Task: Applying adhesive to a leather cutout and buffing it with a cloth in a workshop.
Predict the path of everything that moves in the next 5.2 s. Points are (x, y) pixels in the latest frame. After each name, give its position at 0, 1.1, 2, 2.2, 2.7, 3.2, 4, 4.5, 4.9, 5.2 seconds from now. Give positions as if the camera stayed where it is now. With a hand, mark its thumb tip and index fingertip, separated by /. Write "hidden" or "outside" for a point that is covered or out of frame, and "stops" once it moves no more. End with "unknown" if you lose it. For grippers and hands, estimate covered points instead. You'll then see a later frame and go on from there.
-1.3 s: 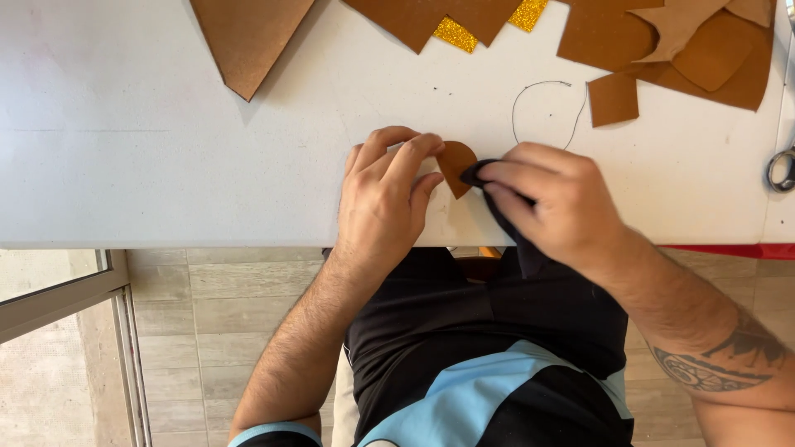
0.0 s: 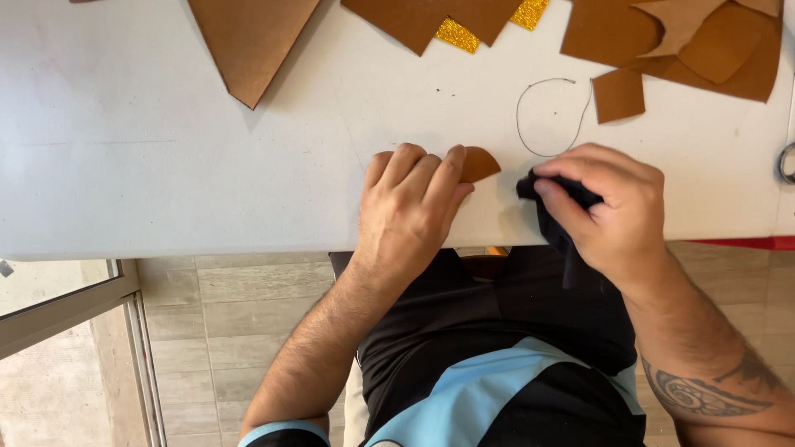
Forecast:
small brown semicircular leather cutout: (477, 164) (478, 166) (476, 165) (473, 160) (471, 166) (469, 171) (470, 182) (475, 174) (479, 168) (479, 168)
black buffing cloth: (559, 221) (497, 227) (515, 232) (508, 229) (507, 227) (510, 234) (528, 228) (511, 234) (538, 179) (617, 225)
left hand: (470, 175)/(457, 153) (455, 185)/(466, 142) (466, 191)/(465, 152) (466, 194)/(466, 144) (462, 192)/(456, 151) (467, 197)/(456, 150) (460, 182)/(460, 175) (457, 191)/(447, 163) (467, 198)/(450, 161) (451, 173)/(444, 157)
right hand: (539, 173)/(538, 171) (472, 191)/(482, 206) (477, 177)/(480, 175) (468, 173)/(473, 172) (462, 161)/(471, 158) (472, 175)/(478, 175) (482, 158)/(499, 162) (467, 175)/(476, 171) (500, 100)/(515, 101) (698, 138)/(715, 145)

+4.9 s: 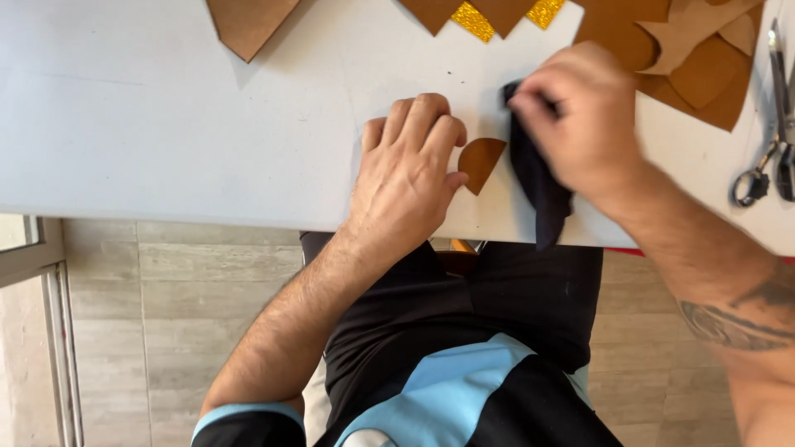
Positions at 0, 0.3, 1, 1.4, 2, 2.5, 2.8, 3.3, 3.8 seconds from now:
small brown semicircular leather cutout: (479, 163) (479, 163) (479, 163) (479, 163) (475, 146) (475, 137) (465, 135) (464, 143) (463, 152)
black buffing cloth: (537, 174) (601, 226) (547, 264) (508, 151) (510, 141) (505, 162) (497, 149) (500, 118) (741, 109)
left hand: (465, 185)/(456, 143) (464, 154)/(457, 136) (526, 261)/(538, 263) (491, 233)/(485, 207) (493, 213)/(462, 179) (489, 208)/(462, 179) (487, 210)/(461, 178) (482, 214)/(461, 185) (470, 170)/(437, 116)
right hand: (511, 89)/(523, 92) (687, 151)/(699, 159) (541, 278)/(547, 255) (493, 158)/(491, 149) (495, 133)/(496, 126) (479, 160)/(482, 160) (467, 148)/(472, 145) (457, 142)/(463, 141) (751, 124)/outside

